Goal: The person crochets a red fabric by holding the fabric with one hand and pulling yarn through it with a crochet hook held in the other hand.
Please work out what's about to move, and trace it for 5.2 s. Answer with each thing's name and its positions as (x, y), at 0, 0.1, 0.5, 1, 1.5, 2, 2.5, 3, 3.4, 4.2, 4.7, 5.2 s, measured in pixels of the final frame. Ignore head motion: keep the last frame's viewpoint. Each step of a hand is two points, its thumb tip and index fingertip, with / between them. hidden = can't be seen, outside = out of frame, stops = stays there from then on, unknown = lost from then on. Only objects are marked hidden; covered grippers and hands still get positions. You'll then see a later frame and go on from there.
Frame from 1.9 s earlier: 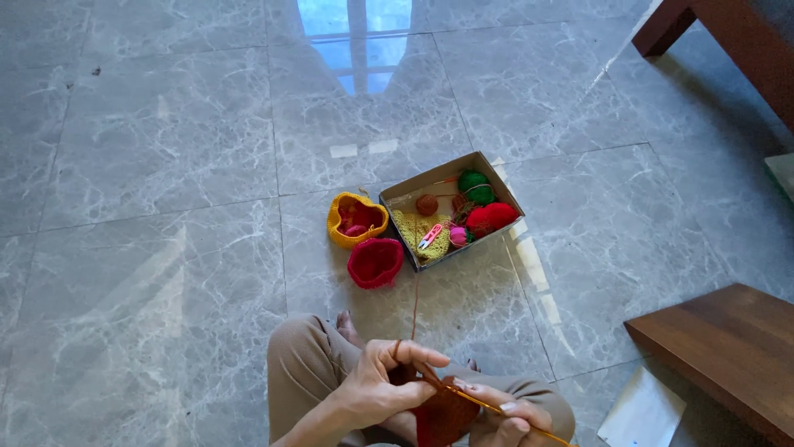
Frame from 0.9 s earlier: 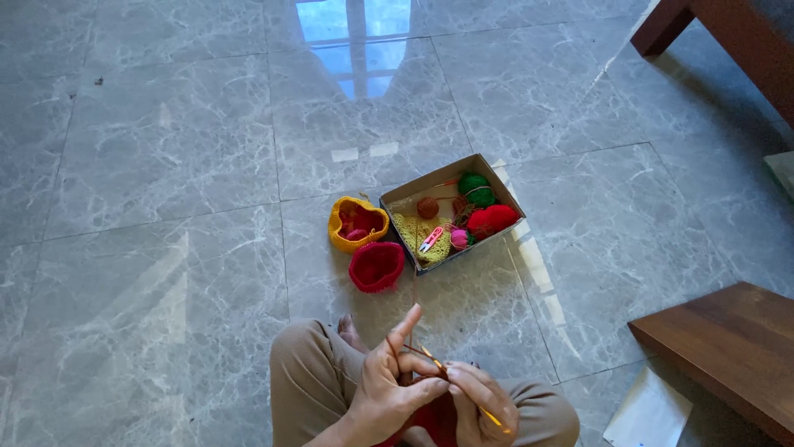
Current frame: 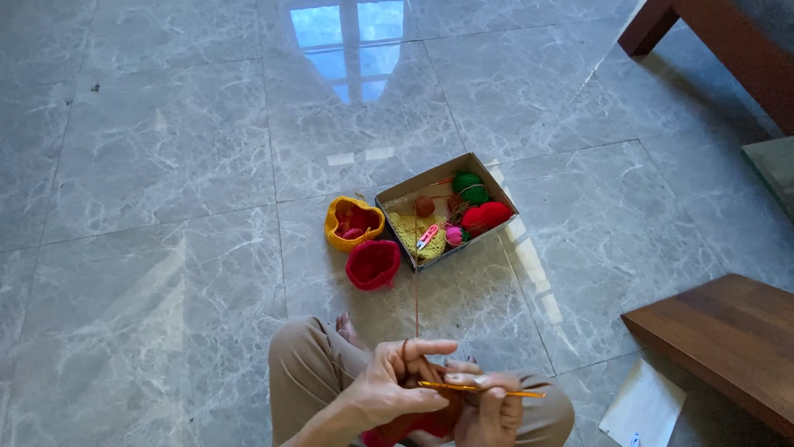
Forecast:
orange crochet hook: (481, 390) (484, 391) (476, 400) (495, 398) (491, 389) (500, 404) (471, 382) (476, 378) (458, 397) (488, 396) (457, 405) (482, 407)
rust-red crocheted fabric: (429, 416) (434, 414) (438, 415) (419, 416) (419, 415) (426, 408) (444, 409) (431, 426) (418, 422) (419, 425) (420, 415) (434, 415)
left hand: (440, 403)/(454, 351) (446, 403)/(453, 331) (451, 392)/(441, 326) (428, 400)/(450, 332) (425, 400)/(446, 328) (429, 392)/(444, 337) (449, 405)/(461, 331) (431, 411)/(419, 321) (422, 404)/(425, 337) (415, 400)/(431, 344) (425, 408)/(440, 343) (429, 397)/(439, 343)
right hand: (501, 396)/(481, 385) (494, 396)/(480, 383) (472, 402)/(470, 392) (506, 407)/(494, 392) (510, 396)/(492, 386) (508, 412)/(494, 398) (486, 379)/(468, 379) (494, 376)/(475, 375) (446, 396)/(448, 382) (508, 396)/(490, 392) (476, 429)/(468, 409) (491, 414)/(478, 397)

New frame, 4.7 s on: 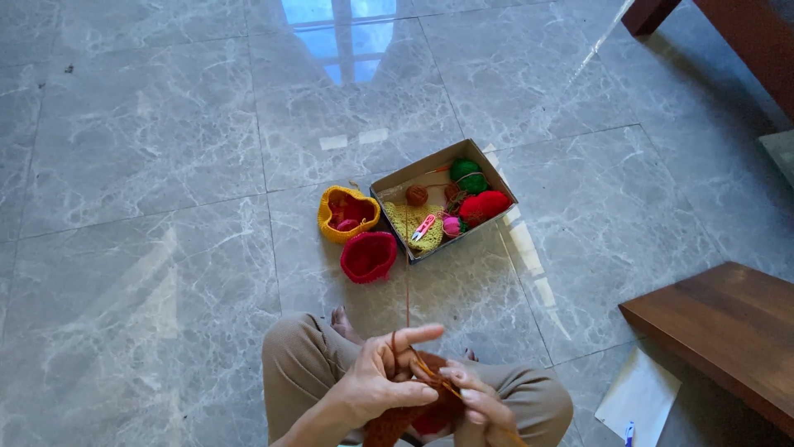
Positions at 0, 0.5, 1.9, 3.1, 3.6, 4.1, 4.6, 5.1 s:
orange crochet hook: (459, 394) (484, 395) (454, 377) (466, 379) (494, 390) (471, 370) (491, 374) (472, 385)
rust-red crocheted fabric: (422, 405) (436, 404) (429, 403) (433, 392) (408, 411) (430, 400) stops
left hand: (427, 398)/(441, 332) (430, 386)/(440, 332) (431, 376)/(409, 299) (444, 385)/(423, 304) (417, 386)/(434, 328) (439, 390)/(450, 318) (438, 387)/(430, 309) (433, 392)/(421, 302)
right hand: (479, 417)/(470, 398) (494, 402)/(481, 386) (443, 375)/(444, 365) (455, 379)/(451, 370) (506, 397)/(492, 383) (484, 372)/(469, 369) (501, 376)/(488, 371) (464, 388)/(467, 379)

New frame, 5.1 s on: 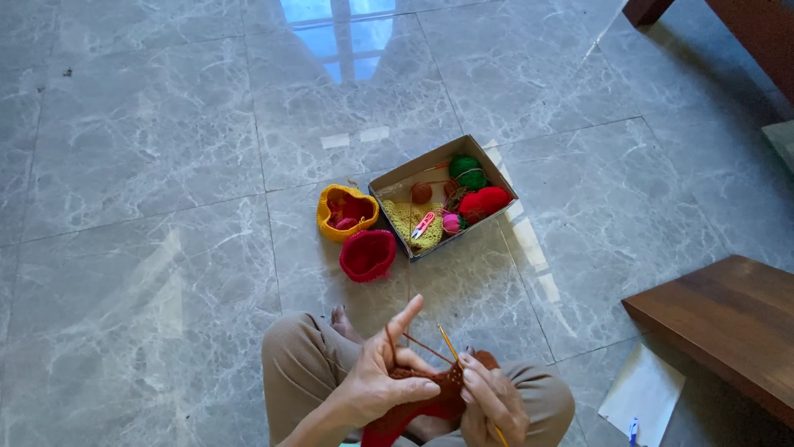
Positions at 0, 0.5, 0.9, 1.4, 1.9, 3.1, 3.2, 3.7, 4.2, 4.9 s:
orange crochet hook: (471, 384) (493, 381) (490, 386) (480, 366) (497, 383) (469, 396) (472, 394) (443, 371) (499, 384) (450, 365)
left hand: (432, 392)/(420, 301) (427, 388)/(420, 298) (429, 386)/(410, 294) (428, 390)/(421, 304) (421, 386)/(422, 311) (437, 387)/(438, 319) (431, 389)/(434, 315) (437, 389)/(427, 307) (419, 381)/(431, 326) (439, 391)/(440, 317)
right hand: (464, 387)/(466, 378) (519, 384)/(497, 376) (494, 387)/(482, 380) (500, 368)/(482, 363) (518, 387)/(498, 379) (472, 405)/(468, 392) (475, 402)/(470, 390) (448, 405)/(454, 392) (522, 387)/(502, 378) (457, 406)/(464, 390)

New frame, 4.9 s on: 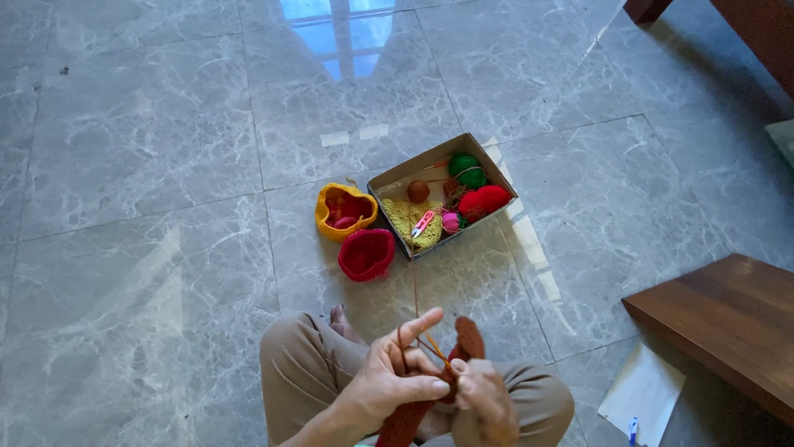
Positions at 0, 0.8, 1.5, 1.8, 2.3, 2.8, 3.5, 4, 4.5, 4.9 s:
orange crochet hook: (449, 364) (480, 369) (487, 371) (494, 375) (505, 385) (452, 387) (495, 384) (491, 380) (480, 386) (461, 379)
left hand: (439, 390)/(439, 315) (440, 392)/(442, 310) (427, 387)/(438, 333) (425, 383)/(436, 334) (422, 381)/(436, 338) (432, 377)/(425, 315) (418, 376)/(428, 325) (428, 380)/(431, 314) (448, 386)/(423, 294) (443, 386)/(416, 298)
right hand: (456, 405)/(464, 389) (494, 372)/(483, 366) (512, 373)/(492, 368) (524, 377)/(502, 372) (523, 391)/(507, 380) (438, 397)/(447, 389) (516, 392)/(500, 379) (509, 388)/(490, 377) (484, 394)/(473, 379) (454, 384)/(459, 378)

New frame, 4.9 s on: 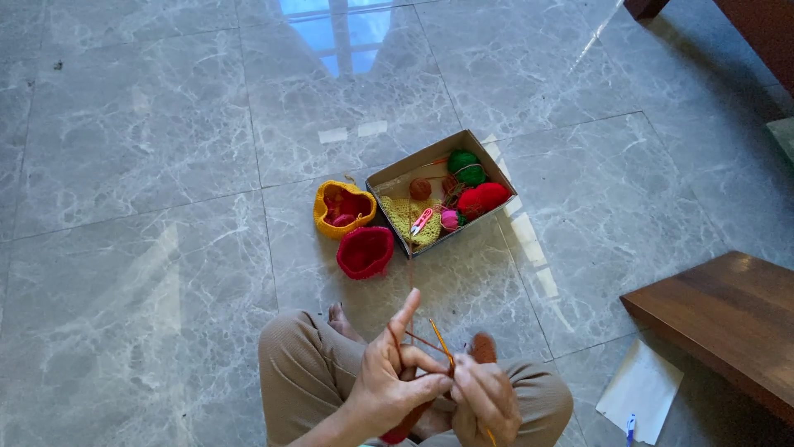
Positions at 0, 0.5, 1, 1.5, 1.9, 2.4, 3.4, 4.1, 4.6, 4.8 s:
orange crochet hook: (462, 379) (505, 390) (476, 389) (453, 381) (499, 380) (487, 371) (496, 374) (467, 388) (473, 391) (484, 377)
rust-red crocheted fabric: (431, 397) (417, 407) (438, 400) (434, 395) (415, 409) (439, 387) (427, 398) (426, 390) (436, 384) (441, 383)
left hand: (443, 385)/(417, 297) (417, 386)/(427, 311) (434, 385)/(435, 313) (437, 383)/(418, 300) (419, 385)/(437, 321) (441, 395)/(449, 309) (414, 377)/(426, 324) (432, 390)/(440, 322) (435, 386)/(441, 315) (449, 392)/(422, 294)
right hand: (455, 383)/(460, 377) (522, 398)/(505, 385) (483, 400)/(475, 384) (445, 388)/(450, 380) (513, 387)/(497, 376) (496, 374)/(488, 367) (513, 377)/(497, 368) (479, 410)/(476, 392) (477, 401)/(469, 385) (500, 391)/(489, 375)

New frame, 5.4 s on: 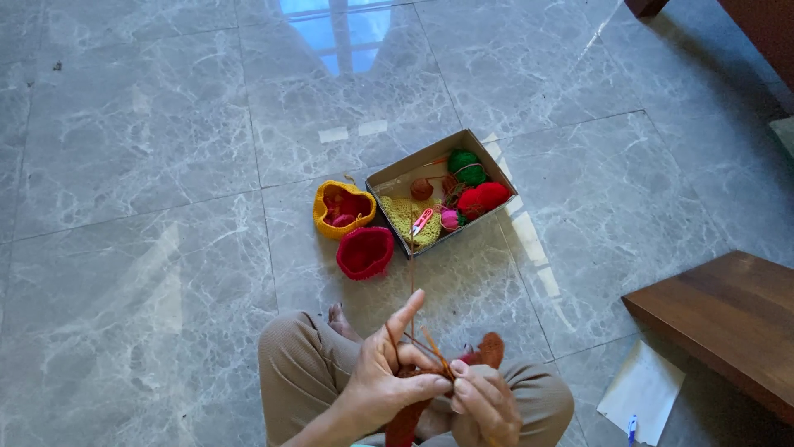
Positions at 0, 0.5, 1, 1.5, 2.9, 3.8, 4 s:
orange crochet hook: (452, 372) (501, 385) (461, 376) (499, 382) (492, 359) (493, 364) (496, 371)
rust-red crocheted fabric: (429, 394) (408, 395) (427, 385) (405, 408) (445, 395) (436, 411) (433, 415)
left hand: (443, 387)/(423, 297) (415, 381)/(430, 331) (442, 379)/(419, 302) (401, 392)/(418, 373) (429, 370)/(433, 300) (433, 381)/(432, 308) (434, 379)/(436, 312)
right hand: (455, 395)/(460, 388) (524, 393)/(503, 380) (446, 376)/(449, 365) (522, 387)/(500, 378) (518, 361)/(494, 356) (517, 365)/(495, 362) (522, 372)/(499, 369)

